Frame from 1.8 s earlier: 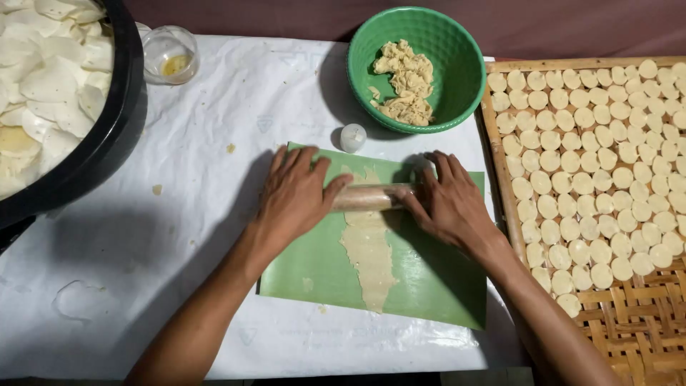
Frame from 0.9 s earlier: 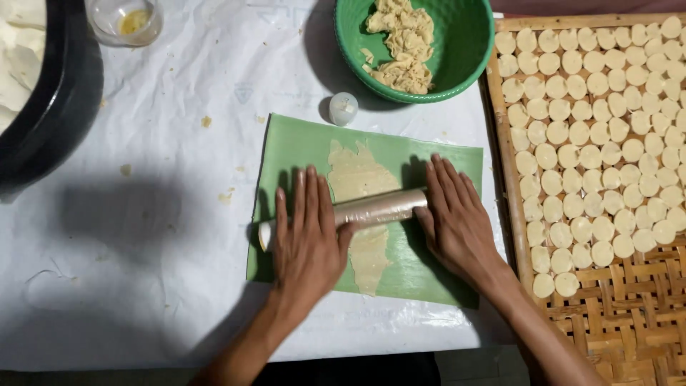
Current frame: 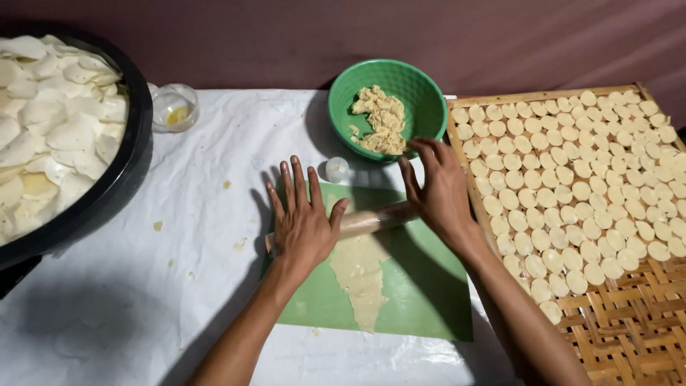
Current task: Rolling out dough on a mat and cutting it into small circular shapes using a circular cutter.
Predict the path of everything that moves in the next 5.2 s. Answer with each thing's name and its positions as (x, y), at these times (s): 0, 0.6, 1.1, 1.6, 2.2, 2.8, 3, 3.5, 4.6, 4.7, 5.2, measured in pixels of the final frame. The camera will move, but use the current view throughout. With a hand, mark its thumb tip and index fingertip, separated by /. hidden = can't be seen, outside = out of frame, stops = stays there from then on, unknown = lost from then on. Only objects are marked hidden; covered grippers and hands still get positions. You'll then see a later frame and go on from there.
plastic-wrapped rolling pin: (359, 223) (365, 216) (365, 214) (359, 207) (368, 201) (404, 202) (401, 204) (395, 204) (359, 212) (355, 207) (347, 212)
small dough piece: hidden hidden hidden (413, 138) (392, 212) (397, 219) (400, 220) (362, 228) stops
left hand: (345, 199)/(310, 168) (352, 190)/(316, 162) (351, 187)/(315, 159) (341, 172)/(311, 148) (351, 221)/(332, 202) (366, 218)/(372, 194) (365, 219)/(374, 194) (365, 221)/(371, 191) (329, 220)/(329, 194) (325, 218)/(323, 191) (326, 201)/(304, 199)
right hand: (403, 161)/(408, 146) (363, 103)/(361, 90) (414, 102)/(407, 98) (415, 151)/(421, 136) (407, 226)/(406, 222) (404, 236)/(402, 230) (403, 238)/(401, 230) (422, 164)/(430, 177) (382, 195)/(398, 173) (383, 185)/(396, 178) (376, 187)/(389, 188)

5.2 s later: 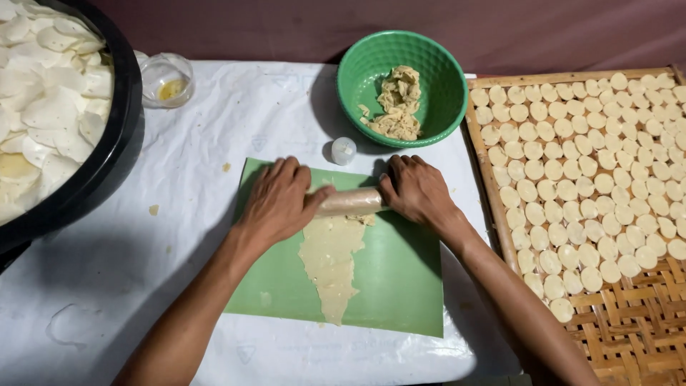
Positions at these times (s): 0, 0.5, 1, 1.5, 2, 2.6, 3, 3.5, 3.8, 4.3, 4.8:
plastic-wrapped rolling pin: (348, 203) (352, 224) (352, 221) (356, 213) (354, 209) (363, 252) (361, 240) (360, 219) (366, 206) (362, 201) (369, 198)
left hand: (327, 191)/(303, 187) (331, 231)/(313, 197) (331, 221)/(309, 188) (330, 203)/(310, 178) (322, 174)/(293, 142) (341, 270)/(320, 233) (338, 236)/(318, 204) (336, 202)/(312, 170) (336, 181)/(314, 154) (337, 177)/(319, 154) (339, 175)/(323, 152)
right hand: (380, 176)/(395, 178) (380, 231)/(395, 185) (389, 225)/(393, 189) (378, 239)/(373, 241) (384, 172)/(393, 176) (400, 265)/(407, 226) (391, 245)/(397, 203) (411, 220)/(426, 187) (431, 180)/(443, 161) (395, 112)/(399, 108) (401, 94)/(394, 78)

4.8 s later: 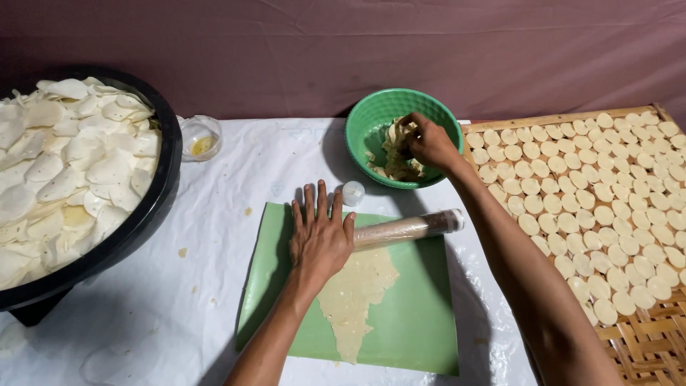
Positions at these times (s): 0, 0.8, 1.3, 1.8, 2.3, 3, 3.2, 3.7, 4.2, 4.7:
plastic-wrapped rolling pin: (381, 234) (382, 233) (383, 233) (385, 231) (377, 234) (378, 234) (385, 231) (388, 239) (384, 248) (369, 244)
green mat: (350, 284) (350, 284) (350, 284) (350, 284) (350, 284) (350, 284) (350, 284) (350, 284) (341, 278) (339, 248)
flattened dough sheet: (355, 285) (355, 285) (355, 285) (355, 285) (355, 285) (355, 285) (355, 285) (355, 285) (351, 281) (348, 243)
small dough piece: hidden hidden hidden hidden hidden (387, 162) (392, 246) (376, 275) (370, 266) (370, 266)
left hand: (352, 213)/(337, 193) (355, 211)/(339, 191) (356, 213)/(340, 192) (356, 212)/(340, 192) (357, 212)/(341, 193) (359, 212)/(340, 191) (359, 211)/(337, 189) (362, 227)/(338, 206) (357, 264)/(347, 244) (346, 241)/(329, 227)
right hand: (406, 140)/(399, 126) (410, 167)/(409, 159) (420, 160)/(419, 161) (422, 160)/(422, 144) (403, 170)/(408, 167) (396, 173)/(394, 160) (408, 266)/(410, 251) (386, 310)/(374, 282) (434, 314)/(439, 307) (413, 233)/(422, 232)

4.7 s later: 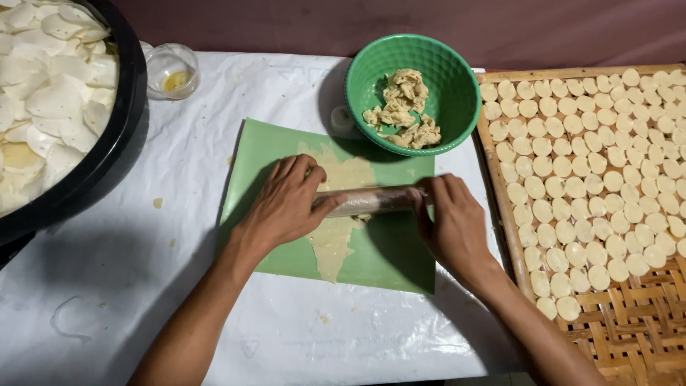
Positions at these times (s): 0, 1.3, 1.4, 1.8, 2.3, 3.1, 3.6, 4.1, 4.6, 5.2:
plastic-wrapped rolling pin: (364, 202) (361, 227) (361, 225) (367, 240) (368, 234) (373, 256) (374, 249) (366, 211) (369, 206) (371, 204)
left hand: (339, 197)/(320, 181) (347, 233)/(332, 195) (348, 227)/(330, 191) (348, 238)/(330, 201) (347, 225)/(328, 185) (360, 278)/(335, 234) (361, 259)/(340, 220) (353, 169)/(325, 137) stops
right hand: (412, 191)/(422, 191) (384, 225)/(380, 209) (377, 194)/(384, 191) (379, 239)/(394, 196) (381, 230)/(393, 187) (395, 283)/(407, 238) (396, 287)/(392, 237) (418, 146)/(412, 122) (401, 125)/(398, 114) (388, 220)/(390, 203)

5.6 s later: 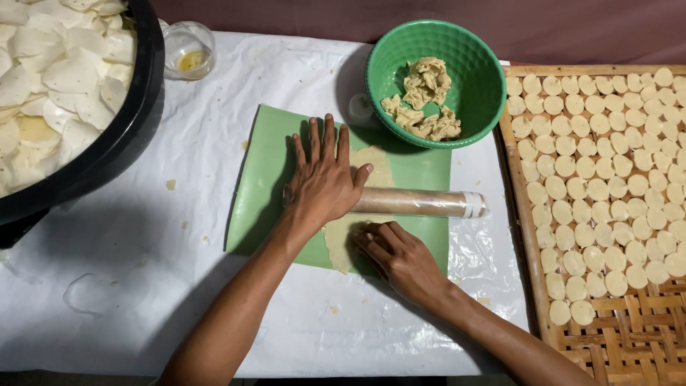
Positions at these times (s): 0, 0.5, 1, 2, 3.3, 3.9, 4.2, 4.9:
plastic-wrapped rolling pin: (384, 200) (382, 223) (382, 237) (384, 268) (384, 251) (384, 272) (385, 282) (381, 261)
small dough piece: (359, 232) (372, 246) (372, 246) hidden hidden hidden hidden hidden
small dough scrap: hidden hidden hidden hidden (355, 275) (436, 241) (408, 176) (399, 172)
left hand: (370, 164)/(343, 129) (361, 208)/(348, 172) (356, 257)/(347, 216) (355, 267)/(340, 224) (352, 234)/(343, 193) (365, 274)/(349, 230) (363, 301)/(350, 253) (346, 271)/(343, 233)
right hand: (365, 246)/(362, 243) (398, 201)/(400, 185) (397, 245)/(402, 204) (411, 308)/(398, 271) (380, 299)/(366, 275) (444, 260)/(442, 242) (422, 193)/(420, 181) (412, 191)/(400, 172)

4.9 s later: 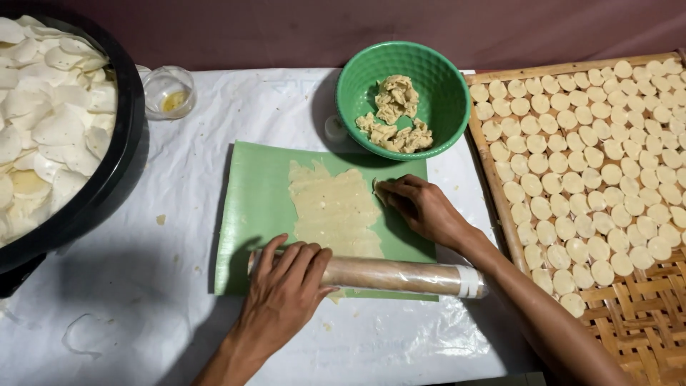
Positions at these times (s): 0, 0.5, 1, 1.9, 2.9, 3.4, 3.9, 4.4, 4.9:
plastic-wrapped rolling pin: (367, 273) (371, 183) (380, 181) (372, 192) (368, 218) (347, 209) (354, 212) (346, 203) (353, 200)
green mat: (328, 221) (328, 221) (328, 221) (328, 221) (315, 222) (310, 228) stops
flattened dough sheet: (336, 220) (336, 220) (336, 220) (336, 220) (335, 236) stops
small dough scrap: (376, 186) (375, 204) (377, 202) (377, 202) hidden hidden hidden hidden hidden
left hand: (334, 287)/(327, 249) (340, 197)/(341, 168) (342, 193)/(351, 168) (353, 178)/(329, 150) (330, 234)/(326, 204) (323, 192)/(302, 183) (334, 196)/(309, 165) (331, 178)/(305, 150) (332, 178)/(308, 150)
right hand: (393, 202)/(380, 185) (393, 229)/(374, 214) (429, 158)/(440, 160) (410, 171)/(430, 143) (416, 267)/(426, 242) (416, 260)/(422, 232) (432, 125)/(431, 114) (365, 116)/(365, 116) (381, 225)/(380, 214)

